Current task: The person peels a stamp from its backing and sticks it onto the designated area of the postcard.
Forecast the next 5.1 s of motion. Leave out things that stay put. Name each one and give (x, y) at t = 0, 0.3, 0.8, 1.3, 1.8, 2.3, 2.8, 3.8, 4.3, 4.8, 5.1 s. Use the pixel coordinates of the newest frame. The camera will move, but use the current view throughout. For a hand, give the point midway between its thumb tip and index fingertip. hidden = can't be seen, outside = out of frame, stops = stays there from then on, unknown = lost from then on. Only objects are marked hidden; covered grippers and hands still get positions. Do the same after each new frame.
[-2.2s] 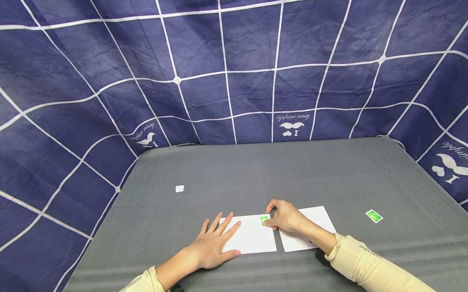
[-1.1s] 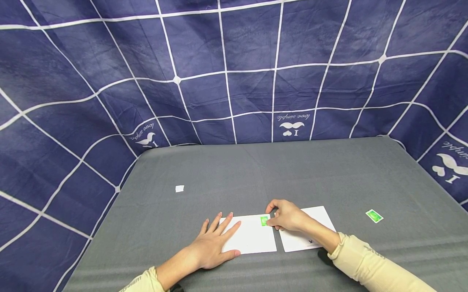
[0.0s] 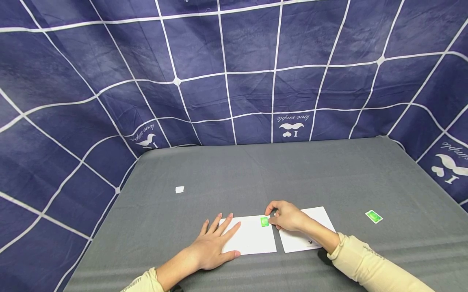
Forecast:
green postage stamp: (265, 221) (264, 222) (264, 221) (264, 223) (265, 224) (264, 223) (258, 221) (239, 220) stops
green postage stamp: (374, 217) (374, 217) (374, 217) (374, 217) (374, 217) (374, 217) (374, 217) (375, 216) (360, 213) (332, 217) (321, 219)
plain white postcard: (246, 234) (246, 234) (246, 234) (246, 234) (246, 234) (246, 234) (239, 235) (220, 232) stops
white postcard with small black logo: (308, 230) (308, 230) (308, 230) (308, 230) (308, 230) (308, 230) (308, 230) (308, 230) (308, 230) (302, 229) (291, 230)
right hand: (266, 222) (266, 221) (263, 221) (264, 222) (264, 222) (266, 218) (273, 215) (380, 213) (363, 218) (332, 224) (320, 226)

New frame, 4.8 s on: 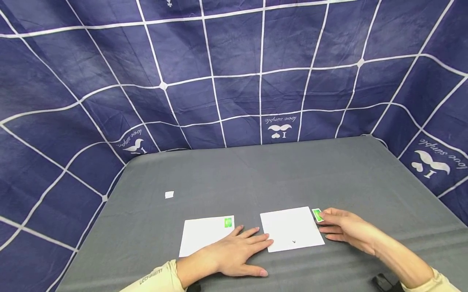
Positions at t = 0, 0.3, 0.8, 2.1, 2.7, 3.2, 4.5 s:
green postage stamp: (318, 215) (308, 218) (295, 219) (267, 201) (258, 192) (252, 189) (252, 189)
white postcard with small black logo: (291, 229) (280, 230) (270, 232) stops
left hand: (268, 261) (258, 262) (246, 248) (261, 205) (255, 200) (249, 195) (252, 196)
right hand: (319, 222) (308, 224) (296, 224) (265, 201) (257, 194) (251, 192) (252, 193)

